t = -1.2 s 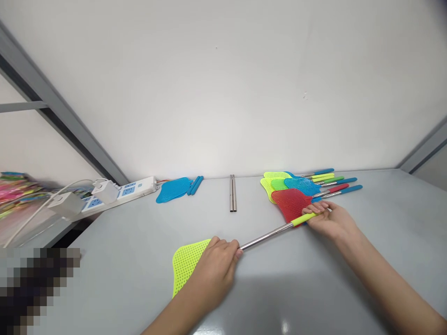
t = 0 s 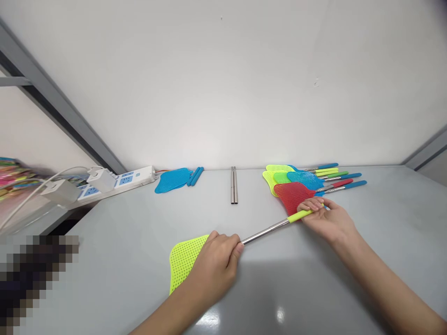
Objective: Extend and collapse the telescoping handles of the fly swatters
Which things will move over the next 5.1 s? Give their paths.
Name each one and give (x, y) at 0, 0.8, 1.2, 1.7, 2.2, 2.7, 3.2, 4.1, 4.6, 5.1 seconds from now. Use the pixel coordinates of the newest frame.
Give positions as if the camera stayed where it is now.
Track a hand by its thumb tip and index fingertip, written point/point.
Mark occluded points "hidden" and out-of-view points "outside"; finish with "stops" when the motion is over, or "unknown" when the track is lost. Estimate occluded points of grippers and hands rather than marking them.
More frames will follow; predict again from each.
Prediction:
neon yellow-green fly swatter: (242, 243) (242, 248) (238, 248) (237, 236) (242, 242) (243, 243) (242, 240) (228, 236) (231, 237) (228, 242)
left hand: (241, 244)/(233, 262) (242, 249)/(232, 267) (239, 248)/(229, 266) (239, 239)/(235, 256) (244, 244)/(242, 253) (240, 244)/(232, 263) (241, 242)/(234, 258) (226, 234)/(218, 250) (235, 237)/(222, 251) (234, 239)/(222, 254)
right hand: (316, 200)/(325, 204) (314, 201)/(323, 205) (311, 199)/(320, 206) (318, 197)/(319, 194) (323, 195)/(330, 196) (319, 196)/(328, 197) (305, 200)/(317, 201) (274, 214)/(299, 227) (279, 219)/(297, 242) (275, 236)/(276, 249)

